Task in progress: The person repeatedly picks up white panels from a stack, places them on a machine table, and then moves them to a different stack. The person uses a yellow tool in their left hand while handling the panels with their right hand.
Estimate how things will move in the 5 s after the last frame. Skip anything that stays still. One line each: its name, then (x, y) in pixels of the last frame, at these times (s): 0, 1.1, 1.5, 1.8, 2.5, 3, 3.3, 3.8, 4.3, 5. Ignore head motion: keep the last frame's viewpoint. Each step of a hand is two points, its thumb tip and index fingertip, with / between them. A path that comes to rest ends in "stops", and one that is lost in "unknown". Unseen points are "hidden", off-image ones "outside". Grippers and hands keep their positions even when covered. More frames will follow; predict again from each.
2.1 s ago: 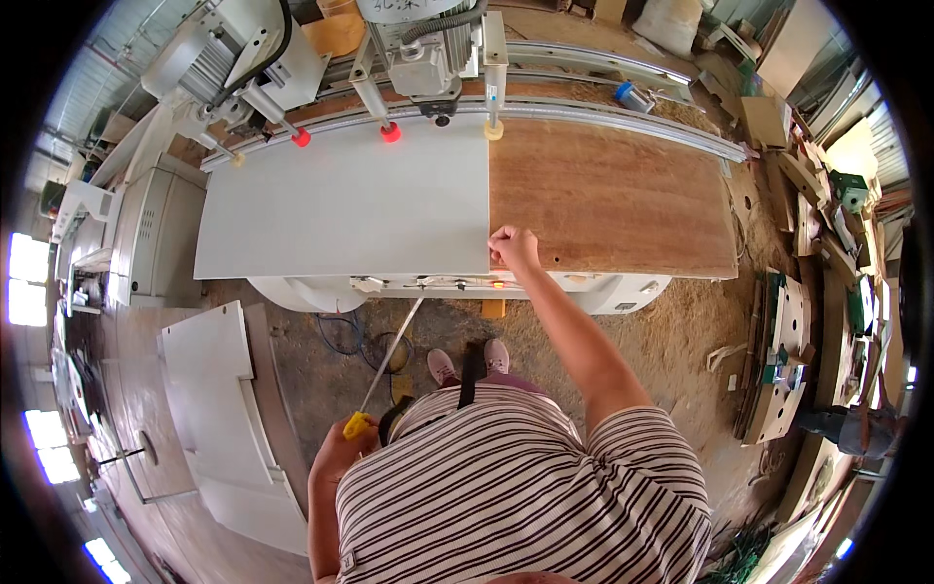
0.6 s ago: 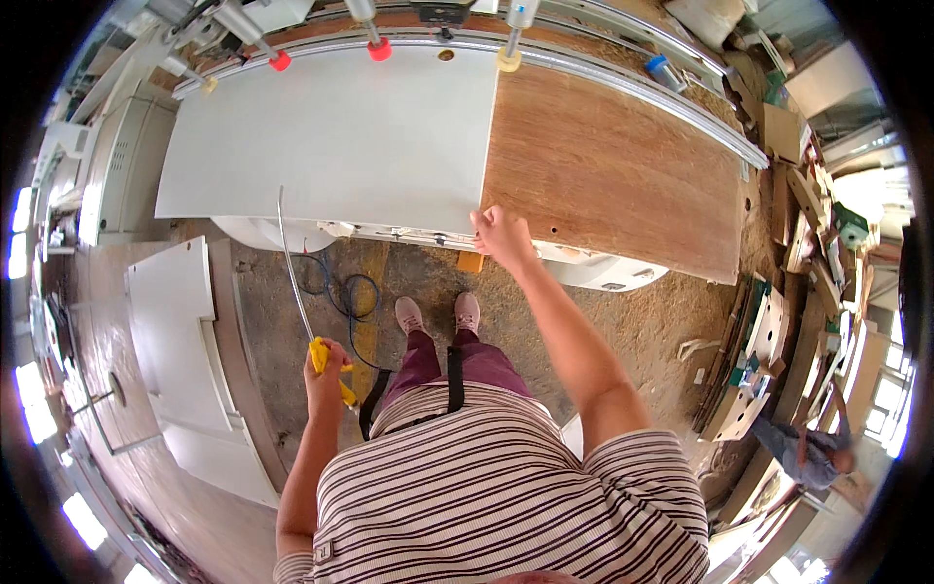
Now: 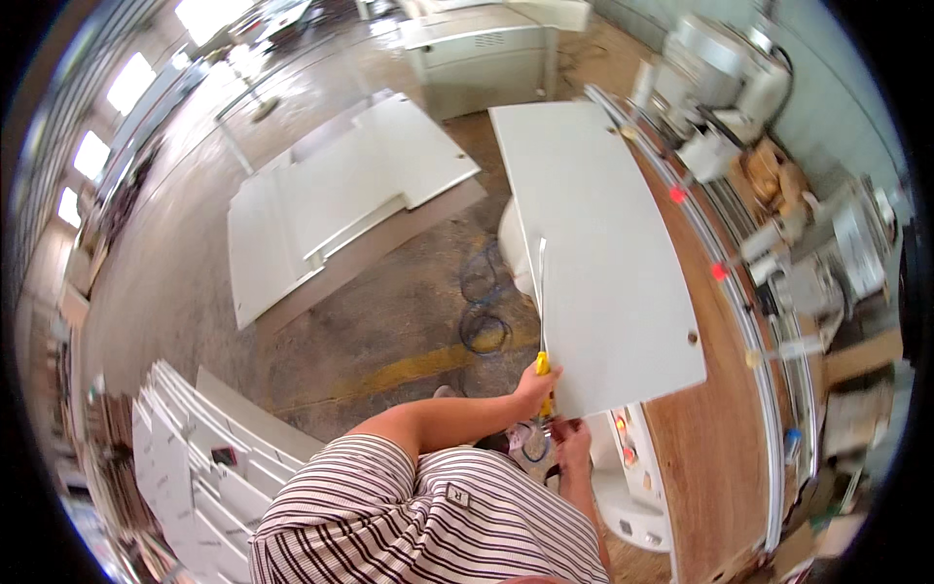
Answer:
yellow air blow gun: (543, 362) (312, 294) (261, 329) (234, 341) (219, 310) (231, 322) (217, 306) hidden hidden (230, 558)
long white panel: (606, 255) (393, 214) (303, 242) (263, 265) (245, 235) (241, 252) stops
long white panel: hidden (139, 438) (139, 438) (139, 438) (139, 438) (139, 438) (139, 438) (139, 438) (139, 438) (189, 498)
left hand: (563, 365)/(560, 369) (323, 298)/(321, 303) (269, 324)/(275, 329) (239, 334)/(244, 336) (223, 311)/(222, 312) (237, 311)/(240, 314) (206, 291)/(210, 292) (444, 476)/(450, 478) (442, 480)/(449, 486) (225, 541)/(232, 558)
right hand: (561, 417)/(563, 414) (479, 212)/(490, 226) (348, 209)/(367, 208) (297, 230)/(316, 228) (286, 273)/(301, 273) (307, 289)/(315, 287) (252, 307)/(256, 303) (358, 289)/(361, 278) (323, 331)/(330, 320) (182, 431)/(191, 438)

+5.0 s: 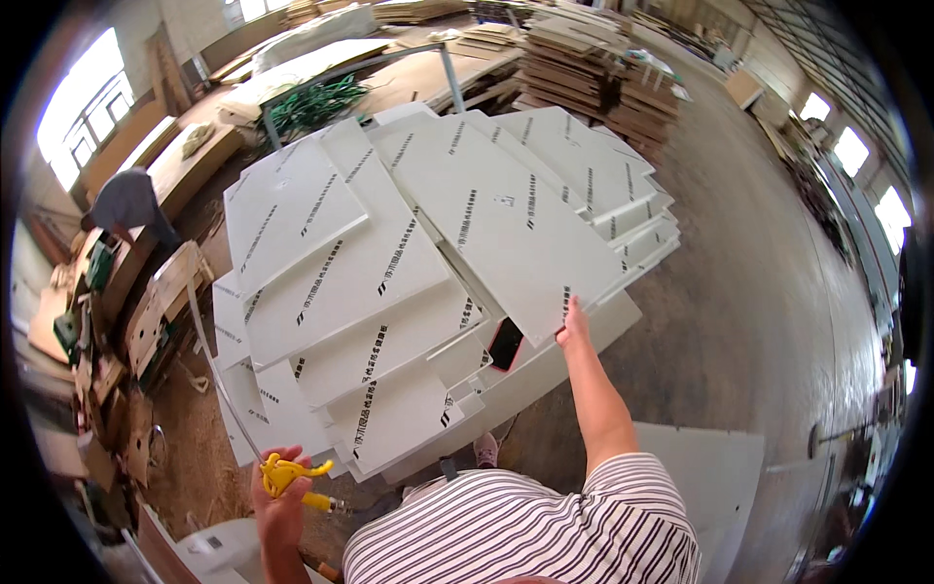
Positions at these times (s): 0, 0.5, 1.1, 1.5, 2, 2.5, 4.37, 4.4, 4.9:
yellow air blow gun: (277, 472) (340, 474) (353, 475) (349, 481) (341, 422) (287, 443) outside outside outside
long white panel: (499, 219) (491, 242) (498, 278) (500, 280) (498, 256) (369, 326) outside outside outside
left hand: (303, 480)/(283, 454) (362, 469)/(354, 465) (378, 481)/(365, 466) (372, 480)/(364, 470) (363, 417)/(368, 409) (308, 445)/(304, 437) outside outside outside
right hand: (575, 294)/(561, 296) (530, 352)/(517, 352) (533, 395)/(525, 384) (569, 376)/(563, 358) (526, 366)/(531, 331) (371, 446)/(340, 423) (260, 533)/(257, 534) (256, 542)/(253, 543) outside

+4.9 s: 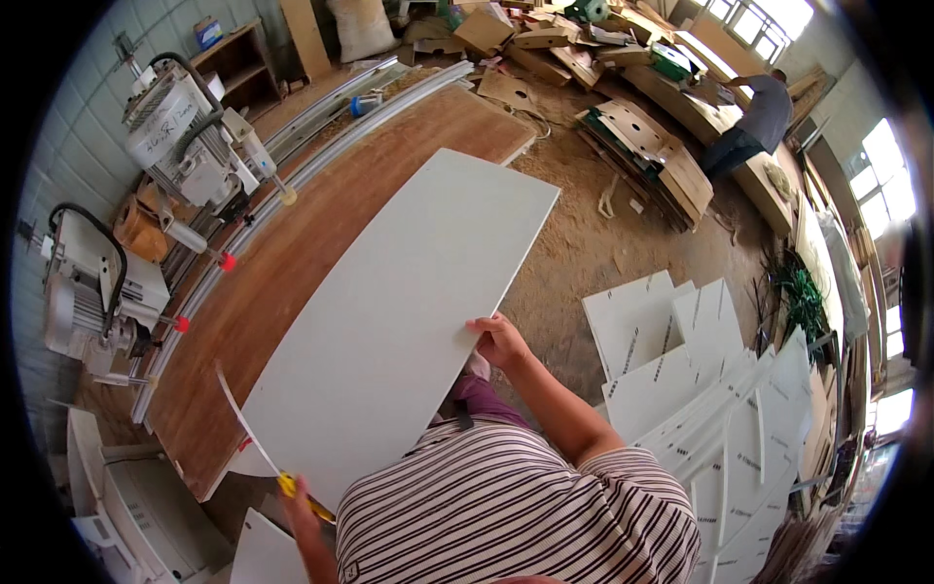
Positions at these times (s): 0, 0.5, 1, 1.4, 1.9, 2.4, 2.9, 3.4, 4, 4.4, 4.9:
yellow air blow gun: (287, 483) (333, 376) (310, 357) (331, 422) (328, 430) (336, 418) (354, 435) (378, 400) (367, 388) (358, 428) (347, 488)
long white panel: (394, 314) (391, 219) (367, 198) (371, 204) (374, 203) (371, 201) (375, 204) (382, 206) (343, 237) (281, 286) (234, 337)
left hand: (297, 478)/(291, 474) (345, 376)/(315, 365) (318, 356)/(300, 350) (342, 412)/(335, 408) (337, 420)/(331, 414) (347, 407)/(340, 404) (361, 422)/(360, 421) (388, 390)/(385, 387) (378, 374)/(376, 375) (368, 415)/(364, 413) (352, 476)/(349, 471)
right hand: (473, 320)/(466, 310) (453, 237)/(457, 253) (424, 217)/(427, 230) (428, 212)/(429, 226) (429, 210)/(431, 224) (427, 212)/(430, 227) (467, 170)/(471, 165) (488, 157)/(507, 130) (477, 189)/(473, 150) (403, 256)/(399, 214) (339, 315)/(333, 271)

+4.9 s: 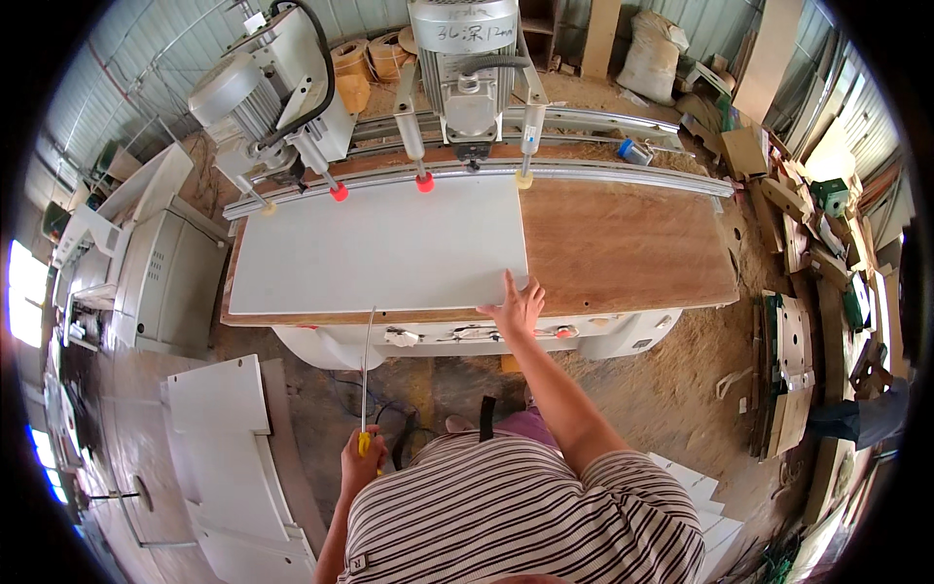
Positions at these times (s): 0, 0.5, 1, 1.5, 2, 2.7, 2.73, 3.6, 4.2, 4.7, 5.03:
yellow air blow gun: (363, 441) (361, 441) (367, 437) (373, 442) (394, 449) (381, 413) (390, 403) (356, 496) (305, 526) (291, 540) outside
long white panel: (379, 245) (383, 247) (383, 247) (382, 246) (377, 251) (370, 273) (368, 274) (338, 344) (284, 413) (269, 470) (269, 524)
left hand: (378, 438)/(377, 431) (375, 444)/(371, 431) (381, 439)/(376, 427) (390, 440)/(391, 437) (413, 451)/(413, 445) (390, 398)/(387, 400) (400, 390)/(397, 391) (364, 491)/(368, 488) (303, 516)/(308, 511) (285, 529)/(292, 527) (295, 577)/(297, 574)

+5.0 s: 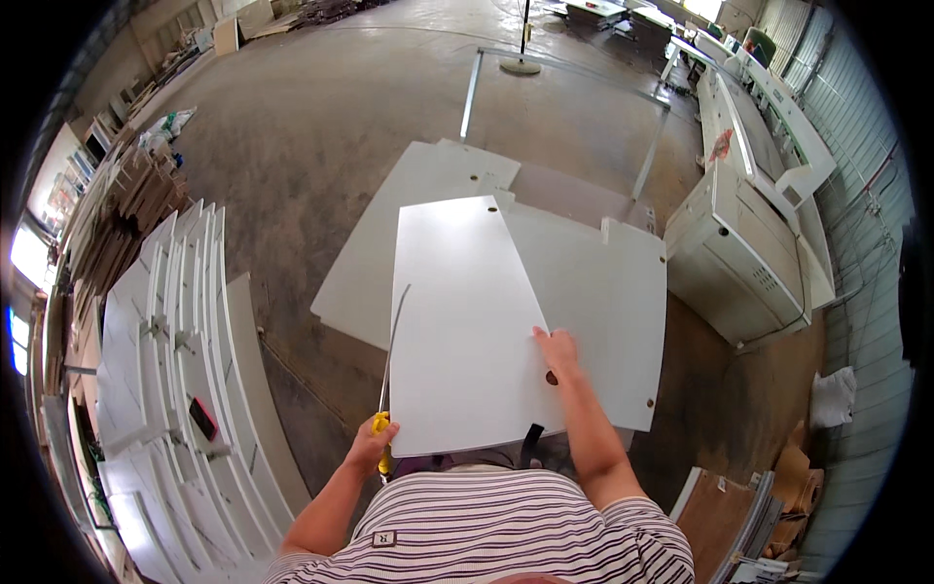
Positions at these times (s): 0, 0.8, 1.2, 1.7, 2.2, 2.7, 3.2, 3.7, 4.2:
yellow air blow gun: (381, 422) (285, 282) (337, 378) (385, 449) hidden hidden hidden hidden hidden
long white panel: (467, 324) (398, 236) (402, 244) stops
left hand: (396, 424)/(399, 418) (293, 287)/(292, 282) (348, 380)/(351, 384) (373, 480)/(364, 453) outside outside outside outside outside
right hand: (537, 330)/(549, 343) (405, 309)/(406, 319) (470, 405)/(470, 409) (431, 494)/(436, 484) (492, 494)/(508, 491) (421, 498)/(436, 495) (408, 439)/(422, 437) (235, 415)/(239, 401) (215, 425)/(215, 401)

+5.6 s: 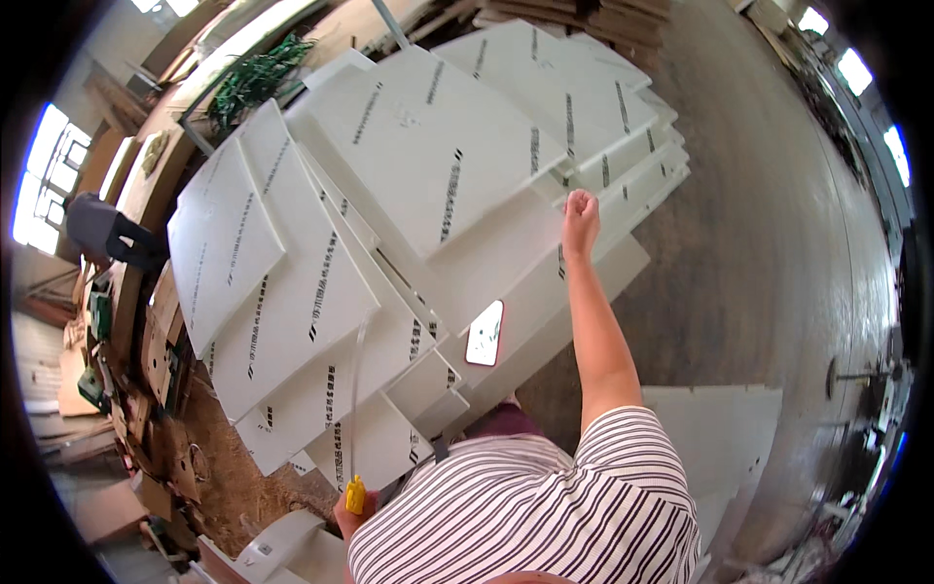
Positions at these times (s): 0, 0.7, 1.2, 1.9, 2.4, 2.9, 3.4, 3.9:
yellow air blow gun: (355, 495) (346, 470) (301, 384) (301, 400) (316, 435) (364, 547) outside outside
white panel with green label: (426, 143) (452, 159) (460, 139) (346, 261) (372, 287) (348, 422) outside outside
left hand: (373, 491)/(365, 497) (364, 464)/(373, 473) (332, 378)/(344, 379) (329, 402)/(329, 398) (347, 438)/(340, 430) (390, 551)/(380, 539) outside outside
right hand: (573, 194)/(575, 195) (569, 193)/(568, 192) (548, 203)/(551, 168) (375, 424)/(344, 389) (505, 279)/(515, 288) (457, 313)/(453, 332) (299, 534)/(317, 523) outside

